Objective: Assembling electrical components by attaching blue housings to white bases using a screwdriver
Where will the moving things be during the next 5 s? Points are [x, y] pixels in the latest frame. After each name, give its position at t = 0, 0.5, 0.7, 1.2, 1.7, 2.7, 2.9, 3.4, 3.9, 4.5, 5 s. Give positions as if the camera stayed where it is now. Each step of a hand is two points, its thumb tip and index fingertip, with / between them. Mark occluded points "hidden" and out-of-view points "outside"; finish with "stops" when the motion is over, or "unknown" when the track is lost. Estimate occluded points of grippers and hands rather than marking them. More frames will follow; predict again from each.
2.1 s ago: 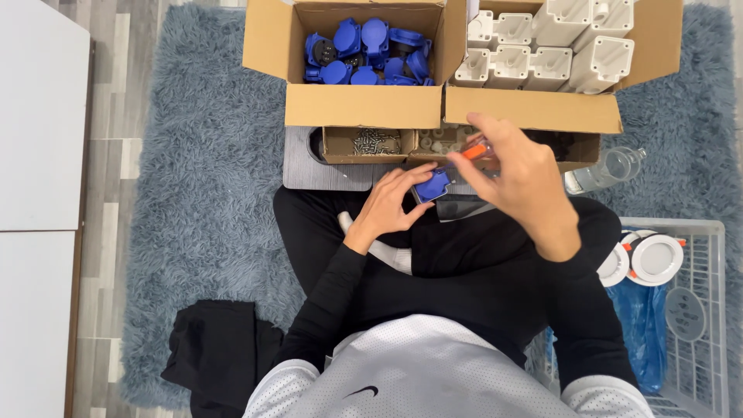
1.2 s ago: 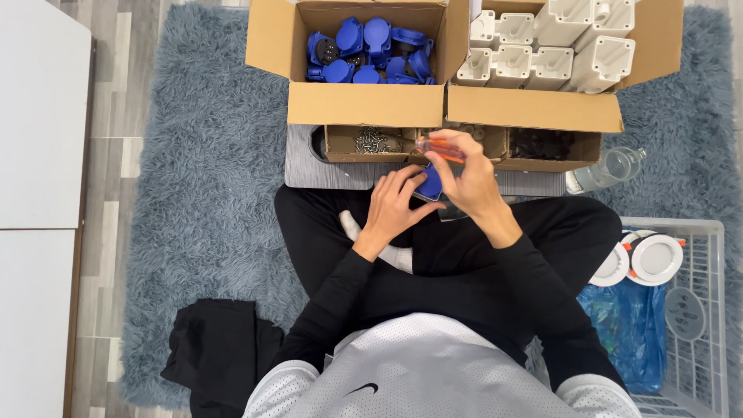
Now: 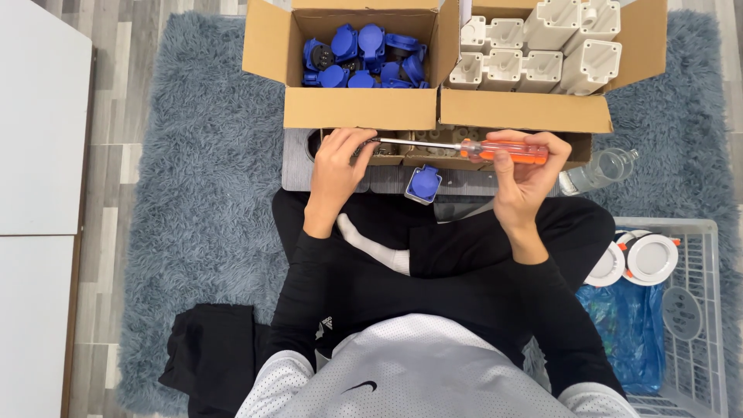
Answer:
orange-handled screwdriver: [474, 150] [482, 148] [490, 150] [523, 144] [509, 143] [475, 151] [470, 149] [470, 146] [462, 148] stops
left hand: [376, 142]/[377, 135] [376, 148]/[382, 143] [387, 161]/[391, 156] [438, 206]/[432, 170] [439, 206]/[427, 179] stops
right hand: [498, 147]/[525, 140] [511, 146]/[539, 130] [519, 140]/[551, 114] [532, 138]/[577, 102] [506, 140]/[536, 104] [456, 150]/[476, 114] [463, 159]/[458, 115] [451, 146]/[466, 110] [464, 158]/[451, 111] [460, 153]/[452, 106] [447, 151]/[449, 118]

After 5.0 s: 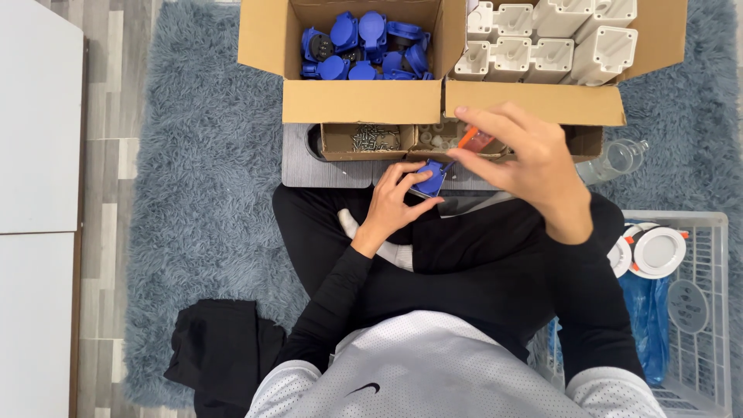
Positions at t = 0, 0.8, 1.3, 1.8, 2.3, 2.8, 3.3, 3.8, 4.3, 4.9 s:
orange-handled screwdriver: [470, 140] [470, 145] [470, 155] [478, 154] [472, 158] [468, 153] [473, 154] [473, 157] [473, 153] [473, 149]
right hand: [453, 146]/[456, 111] [462, 146]/[456, 114] [480, 163]/[451, 115] [446, 140]/[464, 110] [468, 173]/[459, 125] [456, 163]/[449, 122] [458, 148]/[459, 120] [481, 163]/[457, 123] [440, 153]/[461, 115] [457, 157]/[460, 118]

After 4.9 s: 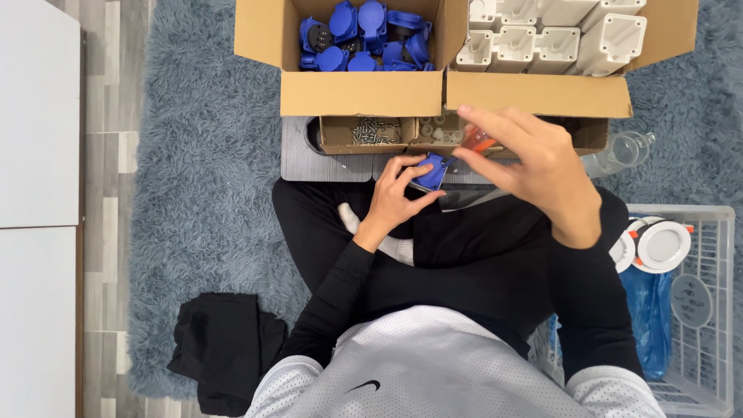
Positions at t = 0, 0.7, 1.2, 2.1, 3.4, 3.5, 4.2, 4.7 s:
orange-handled screwdriver: [475, 142] [475, 147] [482, 145] [464, 143] [479, 158] [482, 158] [484, 156] [487, 154]
left hand: [443, 193]/[429, 167] [442, 192]/[432, 168] [443, 192]/[433, 167] [443, 191]/[432, 166] [380, 137]/[378, 126] [380, 139]/[381, 130] stops
right hand: [458, 150]/[462, 110] [464, 154]/[459, 115] [468, 151]/[479, 100] [474, 148]/[512, 126] [509, 161]/[539, 153] [513, 161]/[540, 152] [519, 161]/[544, 153] [527, 161]/[551, 153]

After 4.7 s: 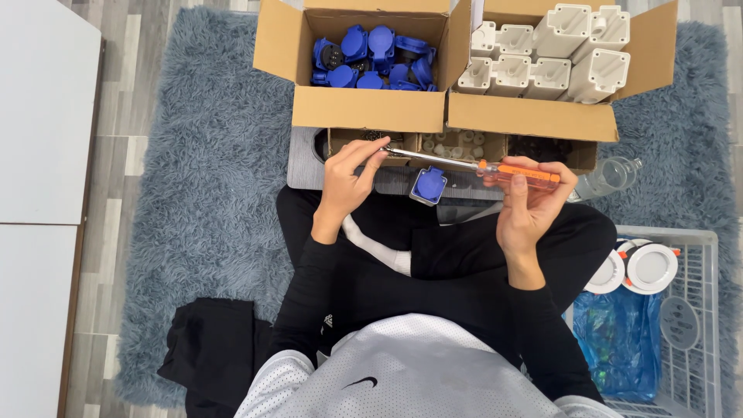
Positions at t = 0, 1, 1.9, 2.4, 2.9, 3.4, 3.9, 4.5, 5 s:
orange-handled screwdriver: [485, 168] [495, 176] [445, 210] [372, 184] [344, 154] [374, 147] [377, 164] [410, 180] [408, 182]
left hand: [385, 152]/[390, 141] [392, 173]/[399, 171] [439, 219]/[446, 194] [384, 190]/[369, 166] [352, 160]/[309, 130] [381, 156]/[354, 123] [384, 171]/[362, 141] [422, 184]/[418, 157] [422, 184]/[422, 157]
right hand: [522, 175]/[544, 169] [529, 177]/[559, 156] [429, 213]/[447, 182] [422, 194]/[436, 171] [413, 191]/[418, 192] [414, 199]/[427, 186] [403, 200]/[425, 187] [411, 197]/[424, 186] [412, 195]/[425, 187]

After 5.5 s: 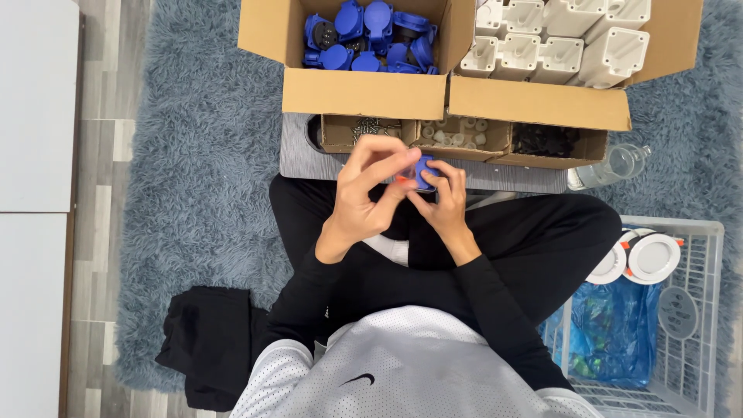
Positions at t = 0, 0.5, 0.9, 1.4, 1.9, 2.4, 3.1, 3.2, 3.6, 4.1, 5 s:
orange-handled screwdriver: [404, 179] [408, 183] [411, 184] [411, 185] [414, 188] [412, 186] [413, 182] [410, 180] [415, 181] [419, 181] [423, 183]
left hand: [413, 179]/[419, 150] [420, 185]/[423, 154] [425, 188]/[426, 159] [417, 184]/[431, 161] [419, 188]/[432, 164] [416, 187]/[434, 162] [424, 183]/[425, 153] [414, 179]/[428, 153] [422, 180]/[434, 154] [418, 182]/[437, 157] [420, 187]/[439, 164]

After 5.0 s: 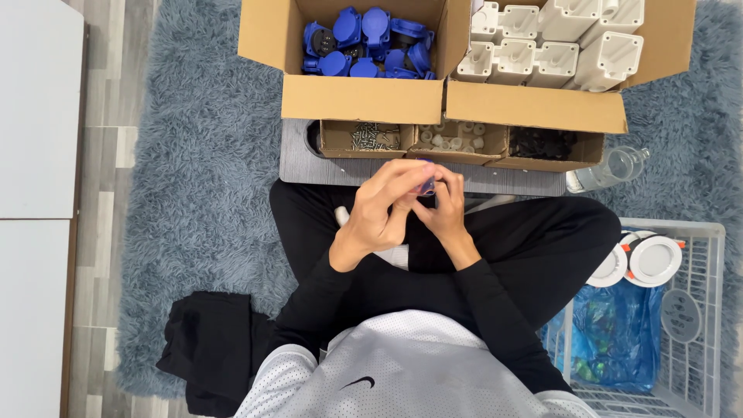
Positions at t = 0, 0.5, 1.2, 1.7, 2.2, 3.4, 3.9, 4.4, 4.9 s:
orange-handled screwdriver: [420, 187] [421, 188] [418, 184] [387, 171] [313, 141] [323, 152] [313, 200] [340, 206] [286, 201]
left hand: [417, 191]/[435, 168] [428, 198]/[437, 165] [418, 187]/[433, 162] [401, 174]/[400, 150] [322, 142]/[263, 135] [338, 153]/[278, 150] [316, 198]/[227, 191] [344, 206]/[268, 188] [287, 197]/[192, 204]
right hand: [407, 188]/[427, 186] [409, 189]/[428, 189] [410, 189]/[427, 188] [406, 190]/[423, 181] [404, 189]/[421, 177] [405, 190]/[422, 178] [413, 195]/[427, 169] [434, 205]/[432, 197] [398, 149]/[393, 146]

